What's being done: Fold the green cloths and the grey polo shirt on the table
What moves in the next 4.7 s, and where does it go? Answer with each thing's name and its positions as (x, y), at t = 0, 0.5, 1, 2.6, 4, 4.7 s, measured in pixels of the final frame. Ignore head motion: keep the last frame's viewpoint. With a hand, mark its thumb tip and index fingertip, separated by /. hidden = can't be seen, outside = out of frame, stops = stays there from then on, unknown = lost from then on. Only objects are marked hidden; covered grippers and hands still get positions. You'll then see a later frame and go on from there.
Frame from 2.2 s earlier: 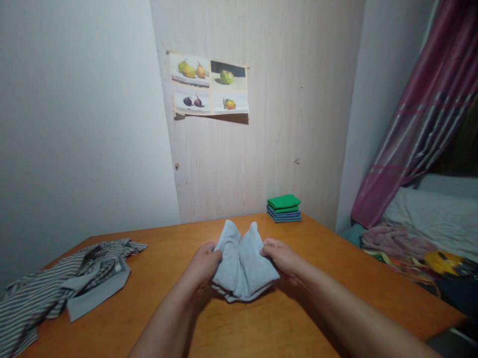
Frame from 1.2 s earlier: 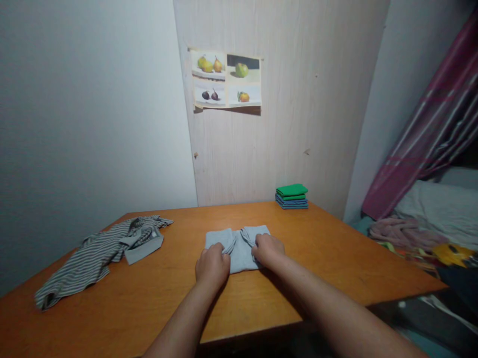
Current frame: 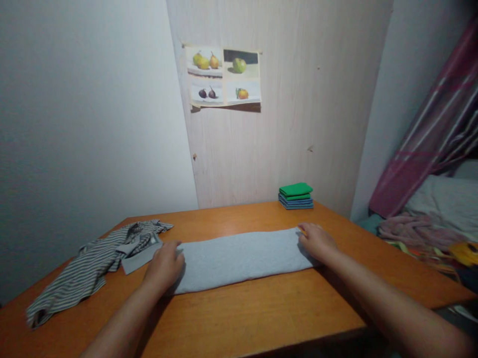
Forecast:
light grey shirt: (243, 258) (241, 260) (241, 262) (253, 308) (242, 285) (240, 283)
left hand: (180, 254)/(180, 244) (190, 251)/(196, 241) (188, 247)/(193, 244) outside (156, 305)/(156, 293) (197, 301)/(200, 281)
right hand: (303, 236)/(299, 228) (288, 236)/(280, 232) (288, 231)/(286, 231) (385, 333)/(372, 326) (336, 269)/(334, 262) (300, 273)/(297, 257)

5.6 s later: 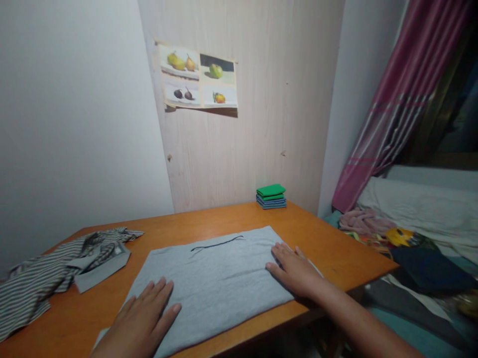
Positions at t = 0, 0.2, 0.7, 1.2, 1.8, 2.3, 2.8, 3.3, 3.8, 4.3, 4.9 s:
light grey shirt: (219, 282) (220, 282) (221, 283) (223, 282) (223, 282) (223, 283) (222, 284) (219, 285) (221, 284) (222, 272) (220, 266)
left hand: (176, 308)/(174, 285) (196, 292)/(192, 271) (196, 296)/(188, 274) (198, 295)/(189, 275) (146, 286)/(148, 274) (125, 318)/(114, 323) (125, 329)/(126, 316) outside/(120, 341) unknown
right hand: (266, 266)/(270, 250) (244, 273)/(247, 252) (262, 265)/(266, 248) (265, 265)/(269, 248) (266, 265)/(269, 249) (267, 265)/(269, 249) (274, 266)/(273, 252) (314, 293)/(302, 280) (308, 278)/(302, 276) (289, 239)/(291, 242) (270, 230)/(271, 232)

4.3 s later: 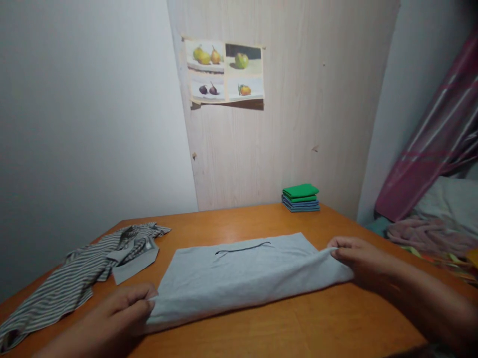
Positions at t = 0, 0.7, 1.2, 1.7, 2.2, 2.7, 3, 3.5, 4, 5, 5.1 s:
light grey shirt: (246, 278) (245, 272) (247, 258) (244, 260) (243, 262) (240, 258) (241, 262) (242, 259) (237, 261) (238, 260) (244, 259)
right hand: (332, 253)/(333, 257) (302, 238)/(304, 240) (300, 230)/(304, 230) (300, 229)/(303, 232) (300, 237)/(298, 229) (283, 241)/(282, 234) unknown

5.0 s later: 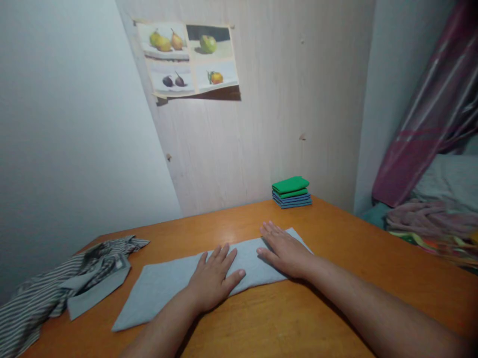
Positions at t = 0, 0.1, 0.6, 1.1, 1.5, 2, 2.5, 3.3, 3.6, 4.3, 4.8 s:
light grey shirt: (223, 271) (229, 268) (234, 268) (238, 267) (235, 267) (234, 268) (233, 268) (231, 269) (227, 269) (226, 271) (221, 271)
left hand: (244, 274)/(236, 252) (244, 274)/(237, 251) (216, 278)/(207, 257) (174, 272)/(174, 262) (173, 286)/(166, 265) (160, 289)/(156, 272) (194, 283)/(190, 262) (234, 267)/(227, 251) (250, 266)/(244, 249) (257, 277)/(249, 248) unknown
right hand: (260, 251)/(262, 230) (256, 262)/(258, 240) (258, 263)/(260, 241) unknown

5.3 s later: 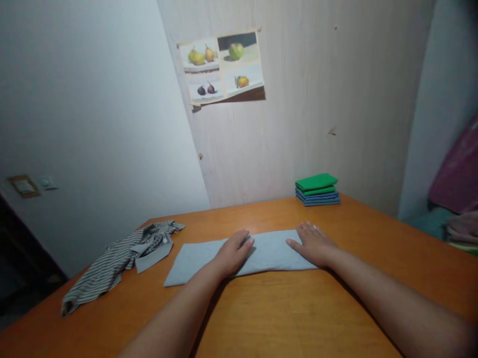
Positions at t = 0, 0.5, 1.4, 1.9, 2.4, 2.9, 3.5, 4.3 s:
light grey shirt: (254, 253) (251, 255) (252, 254) (249, 253) (260, 252) (262, 252) stops
left hand: (252, 243)/(247, 234) (217, 251)/(212, 242) (186, 263)/(179, 265) (188, 248)/(183, 251) (227, 244)/(223, 242) (236, 237)/(232, 243) (245, 252)/(240, 240) (247, 256)/(242, 239)

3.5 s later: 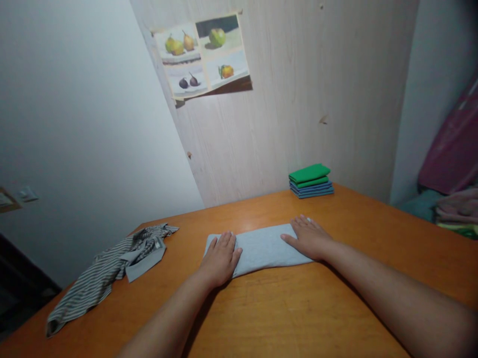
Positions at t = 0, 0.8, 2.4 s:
left hand: (240, 252)/(235, 238) (242, 255)/(237, 238) (248, 258)/(238, 236)
right hand: (282, 236)/(292, 221) (283, 236)/(293, 222) (298, 228)/(304, 225)

